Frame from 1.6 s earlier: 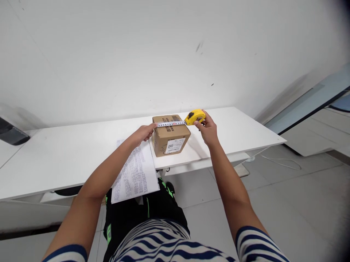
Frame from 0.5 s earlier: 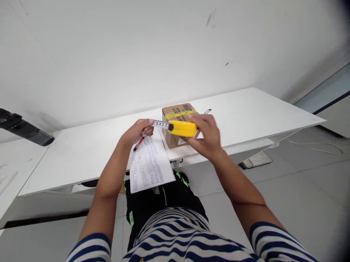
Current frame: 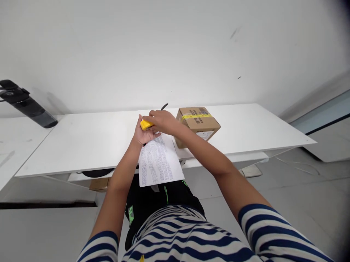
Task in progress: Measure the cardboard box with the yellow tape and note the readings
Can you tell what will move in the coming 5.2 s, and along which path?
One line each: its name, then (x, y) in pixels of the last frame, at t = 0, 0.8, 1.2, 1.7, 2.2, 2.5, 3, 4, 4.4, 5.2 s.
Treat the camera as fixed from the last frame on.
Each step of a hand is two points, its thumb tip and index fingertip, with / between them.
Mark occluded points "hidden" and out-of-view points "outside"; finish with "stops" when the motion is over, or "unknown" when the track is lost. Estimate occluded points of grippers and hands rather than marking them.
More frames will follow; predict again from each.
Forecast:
red and black pen: (158, 139) (158, 141) (182, 146) stops
left hand: (141, 115)/(150, 121) (135, 122)/(142, 121) (137, 121)/(145, 121) stops
right hand: (153, 123)/(144, 118) (159, 141)/(157, 140) (168, 142)/(171, 150) (165, 146)/(174, 152) (165, 146)/(175, 152) (166, 147)/(175, 152) (166, 147)/(175, 152) (168, 146)/(178, 149) stops

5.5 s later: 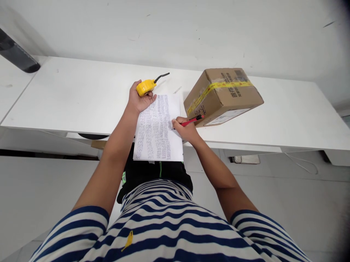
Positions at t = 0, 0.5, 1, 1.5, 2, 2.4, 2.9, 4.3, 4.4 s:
yellow tape measure: (145, 87) (145, 87) (145, 87) (145, 87) (145, 88) (145, 87) (145, 88) (291, 93) (295, 88)
red and black pen: (187, 123) (187, 123) (187, 123) (186, 122) (189, 121) (189, 122) (188, 125) (165, 120) (165, 120)
left hand: (141, 77)/(148, 79) (141, 78)/(149, 80) (140, 79)/(148, 83) (140, 79)/(148, 82) (141, 78)/(148, 81) (140, 78)/(148, 81) (141, 79)/(148, 80) (277, 96)/(249, 96) (280, 93)/(249, 96)
right hand: (171, 121)/(182, 127) (172, 121)/(182, 127) (171, 121)/(182, 127) (171, 121)/(181, 128) (173, 119)/(182, 127) (172, 116)/(176, 126) (170, 118)/(171, 123) (304, 91)/(315, 65) (284, 90)/(312, 62)

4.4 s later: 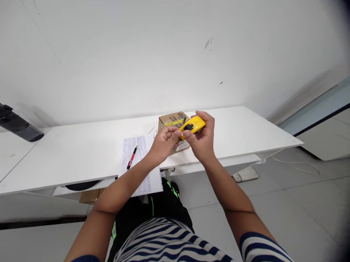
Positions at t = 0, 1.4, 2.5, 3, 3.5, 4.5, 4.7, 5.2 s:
yellow tape measure: (192, 127) (197, 113) (189, 146) (189, 147) (192, 149) (202, 141) (205, 138) (194, 130)
left hand: (184, 131)/(179, 133) (169, 121)/(152, 120) (176, 110)/(173, 110) (177, 111)/(172, 114) (176, 110)/(172, 112) (175, 110)/(172, 112) (175, 110)/(172, 112) (178, 111)/(172, 116)
right hand: (186, 129)/(194, 114) (192, 113)/(196, 106) (186, 143)/(183, 142) (184, 145)/(181, 143) (189, 147)/(186, 145) (196, 136)/(191, 137) (197, 134)/(191, 135) (188, 128)/(184, 127)

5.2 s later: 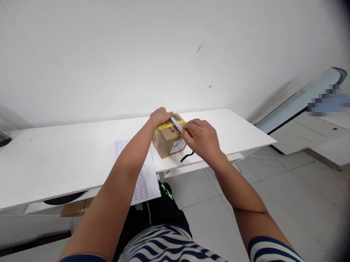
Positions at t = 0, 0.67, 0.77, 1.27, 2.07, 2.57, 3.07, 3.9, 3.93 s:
yellow tape measure: (190, 132) (208, 144) (213, 150) (217, 178) (212, 150) (193, 150) (195, 149) (199, 125) (198, 125)
left hand: (172, 113)/(167, 118) (204, 122)/(192, 124) (216, 137)/(200, 139) (175, 139)/(166, 121) (172, 152)/(156, 134) (172, 144)/(159, 152) (196, 149)/(182, 154) (164, 130)/(149, 138) (164, 131)/(150, 138)
right hand: (186, 130)/(181, 129) (197, 144)/(215, 132) (200, 150)/(222, 143) (208, 174)/(228, 168) (199, 156)/(228, 138) (194, 153)/(192, 146) (195, 154)/(196, 146) (201, 126)/(193, 122) (201, 126)/(192, 122)

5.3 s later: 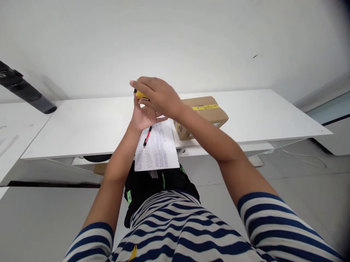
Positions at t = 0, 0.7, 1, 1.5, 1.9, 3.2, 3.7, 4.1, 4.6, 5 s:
yellow tape measure: (142, 95) (137, 112) (135, 111) (136, 111) (135, 111) (150, 110) (153, 111) stops
red and black pen: (148, 135) (148, 133) (164, 126) (168, 129) (170, 139) (172, 125) stops
paper sheet with handwriting: (156, 144) (156, 144) (156, 144) (156, 144) (156, 144) (153, 133) stops
right hand: (141, 101)/(129, 88) (158, 128)/(151, 127) (166, 127)/(160, 124) (167, 132)/(161, 132) (163, 136)/(165, 136) (161, 126)/(167, 132) (161, 125)/(168, 131) stops

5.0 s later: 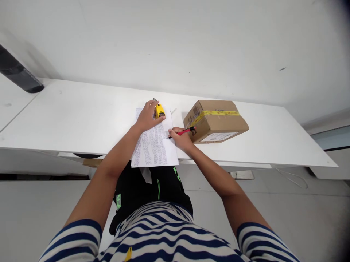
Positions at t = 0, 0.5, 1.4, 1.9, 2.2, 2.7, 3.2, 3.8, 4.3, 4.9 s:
yellow tape measure: (159, 111) (158, 111) (154, 109) (157, 102) (211, 163) outside (260, 105) stops
red and black pen: (181, 132) (180, 132) (162, 127) (159, 118) stops
left hand: (164, 118)/(161, 102) (163, 116)/(161, 105) (151, 105)/(145, 104) (146, 96)/(134, 102) (198, 142)/(176, 146) (218, 99)/(201, 114) (208, 105)/(195, 115) (210, 100)/(189, 106) (208, 103)/(185, 101) (207, 103)/(190, 103)
right hand: (168, 129)/(176, 137) (168, 129)/(176, 136) (167, 129)/(168, 117) (170, 126)/(178, 113) (175, 162)/(228, 161) (344, 114)/(346, 108) (261, 98)/(258, 97) (259, 99)/(260, 98) (260, 100)/(260, 101) (261, 101)/(261, 102)

